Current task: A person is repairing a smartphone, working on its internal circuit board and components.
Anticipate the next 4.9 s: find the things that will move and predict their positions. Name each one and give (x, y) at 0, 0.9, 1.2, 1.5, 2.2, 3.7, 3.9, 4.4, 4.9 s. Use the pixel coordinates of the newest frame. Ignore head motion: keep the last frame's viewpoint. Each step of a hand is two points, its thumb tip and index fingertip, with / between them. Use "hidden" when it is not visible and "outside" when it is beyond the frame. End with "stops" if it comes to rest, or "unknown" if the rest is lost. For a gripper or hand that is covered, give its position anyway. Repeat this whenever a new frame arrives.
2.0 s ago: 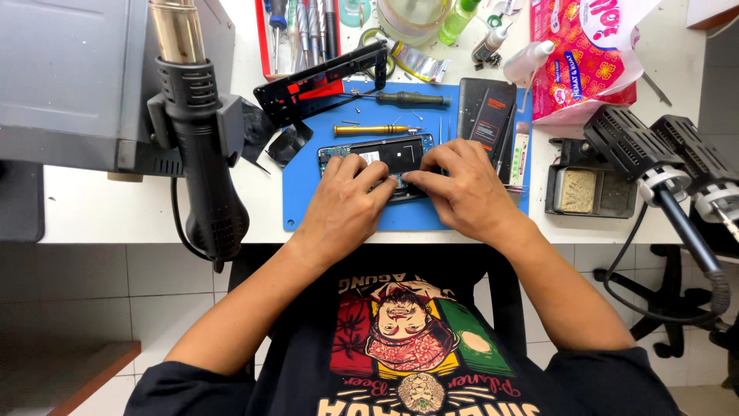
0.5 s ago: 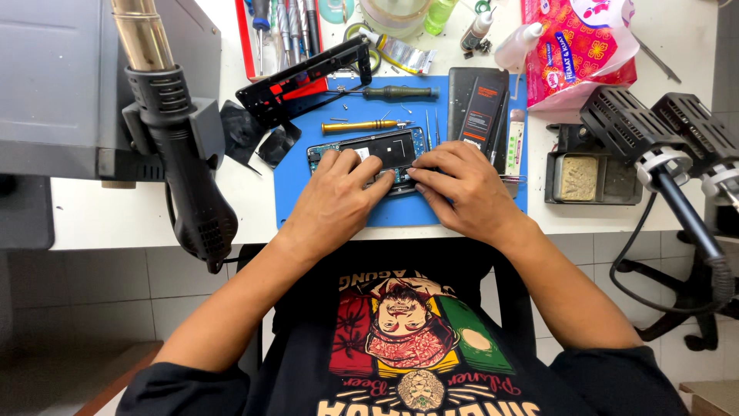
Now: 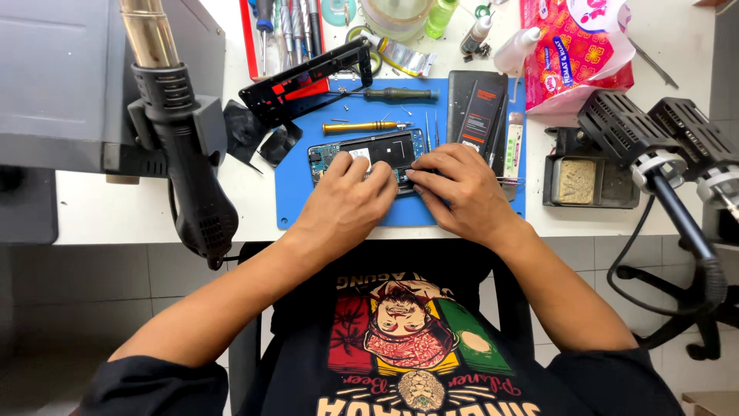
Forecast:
left hand: (378, 185)/(383, 180) (383, 196)/(382, 171) (391, 192)/(390, 165) (354, 179)/(351, 160) (316, 183)/(327, 167) (330, 200)/(335, 190) (330, 199)/(337, 191) (334, 199)/(334, 192) (332, 199)/(329, 188)
right hand: (414, 182)/(409, 178) (436, 178)/(431, 162) (436, 174)/(433, 157) (423, 171)/(433, 153) (422, 178)/(431, 159) (351, 195)/(345, 188) stops

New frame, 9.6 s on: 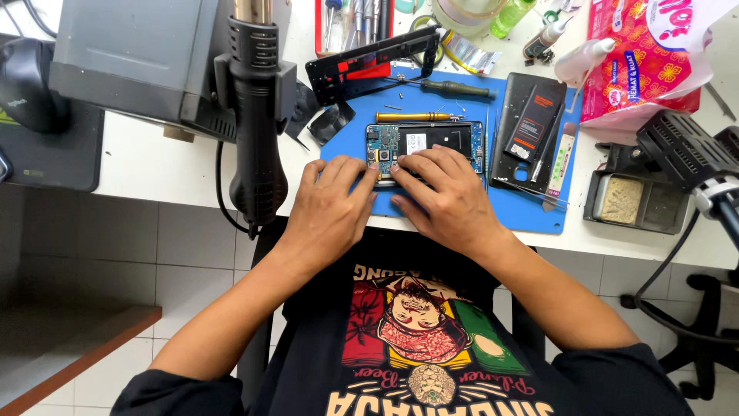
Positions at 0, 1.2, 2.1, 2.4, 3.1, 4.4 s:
left hand: (372, 191)/(377, 167) (374, 179)/(374, 166) (369, 175)/(377, 164) (368, 172)/(374, 159) (358, 179)/(366, 166) (358, 185)/(368, 173)
right hand: (393, 194)/(392, 171) (394, 190)/(392, 170) (393, 178)/(387, 164) (384, 165)/(381, 163) (383, 162)/(386, 166) (395, 167)/(393, 168)

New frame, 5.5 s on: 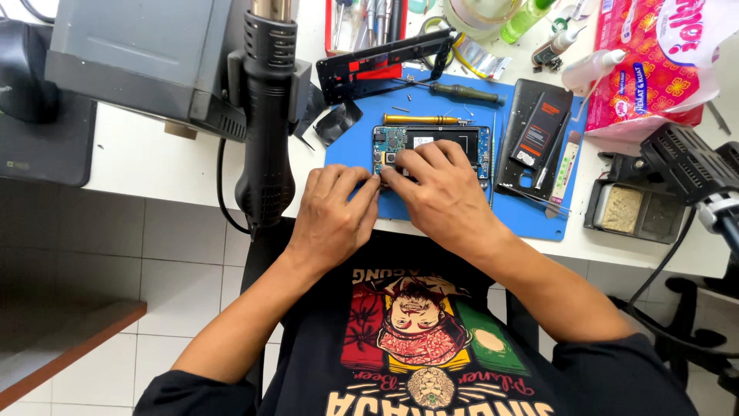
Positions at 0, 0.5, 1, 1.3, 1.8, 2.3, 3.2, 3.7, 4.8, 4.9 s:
gold precision screwdriver: (421, 120) (421, 120) (421, 120) (421, 120) (421, 120) (421, 120) (483, 90) (487, 87) (526, 77) (512, 83)
left hand: (376, 189)/(379, 179) (373, 169)/(379, 154) (384, 163)/(394, 140) (384, 162)/(395, 141) (386, 164)/(396, 143) (390, 166)/(398, 143) (397, 158)/(398, 142) (399, 156)/(398, 142) (416, 197)/(417, 136) (416, 197)/(414, 136)
right hand: (398, 175)/(389, 172) (402, 179)/(392, 172) (416, 180)/(415, 172) (419, 182)/(417, 175) (430, 181)/(428, 176) (437, 171)/(435, 164) (486, 91)/(481, 91) (491, 92)/(484, 92) (517, 91)/(513, 89) (506, 94)/(500, 89)

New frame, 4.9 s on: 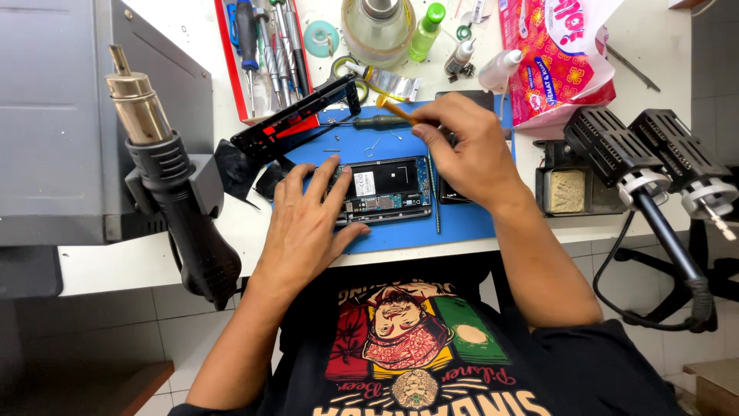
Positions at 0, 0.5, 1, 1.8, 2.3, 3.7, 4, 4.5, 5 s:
gold precision screwdriver: (408, 118) (370, 147) (372, 154) stops
dark-handled screwdriver: (383, 122) (383, 122) (383, 122) (383, 122) (383, 122) (379, 130) (377, 135) stops
thin white antenna cable: (385, 139) (385, 139) (385, 139) (385, 139) (385, 139) (385, 139) (385, 139) (373, 120) (380, 129)
left hand: (367, 227)/(349, 172) (367, 226)/(343, 169) (358, 226)/(338, 190) (357, 225)/(338, 193) (361, 211)/(343, 186) (365, 199)/(352, 177) stops
right hand: (415, 121)/(408, 118) (383, 144)/(384, 144) (431, 187)/(429, 187) (440, 188)/(433, 190) (443, 154)/(436, 147) (415, 131)/(413, 126) (417, 121)/(413, 117) (411, 114)/(409, 118) (411, 120)/(413, 123)

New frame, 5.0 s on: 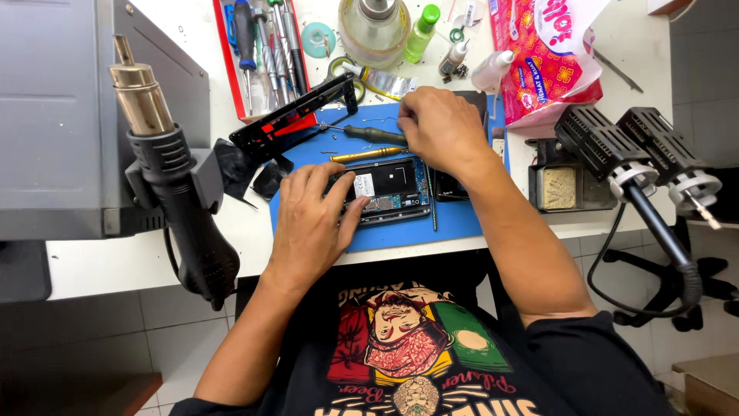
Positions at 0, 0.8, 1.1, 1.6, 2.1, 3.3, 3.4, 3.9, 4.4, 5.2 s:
thin white antenna cable: (385, 118) hidden hidden hidden (408, 192) (414, 186) (415, 185) (415, 186) (410, 190) (416, 196)
left hand: (364, 197)/(354, 174) (376, 189)/(364, 162) (374, 189)/(363, 161) (378, 179)/(375, 161) (383, 190)/(387, 181) (402, 192)/(398, 196) (402, 192)/(397, 194) (405, 193)/(403, 193) (395, 195)/(394, 189) (408, 202)/(411, 197)
right hand: (406, 121)/(408, 124) (411, 110)/(421, 112) (409, 119)/(414, 124) (434, 141)/(435, 131) (425, 190)/(422, 185) (426, 193)/(426, 178) (426, 193)/(426, 181) (422, 189)/(420, 186) (425, 185)/(426, 188) (421, 195)/(423, 200)

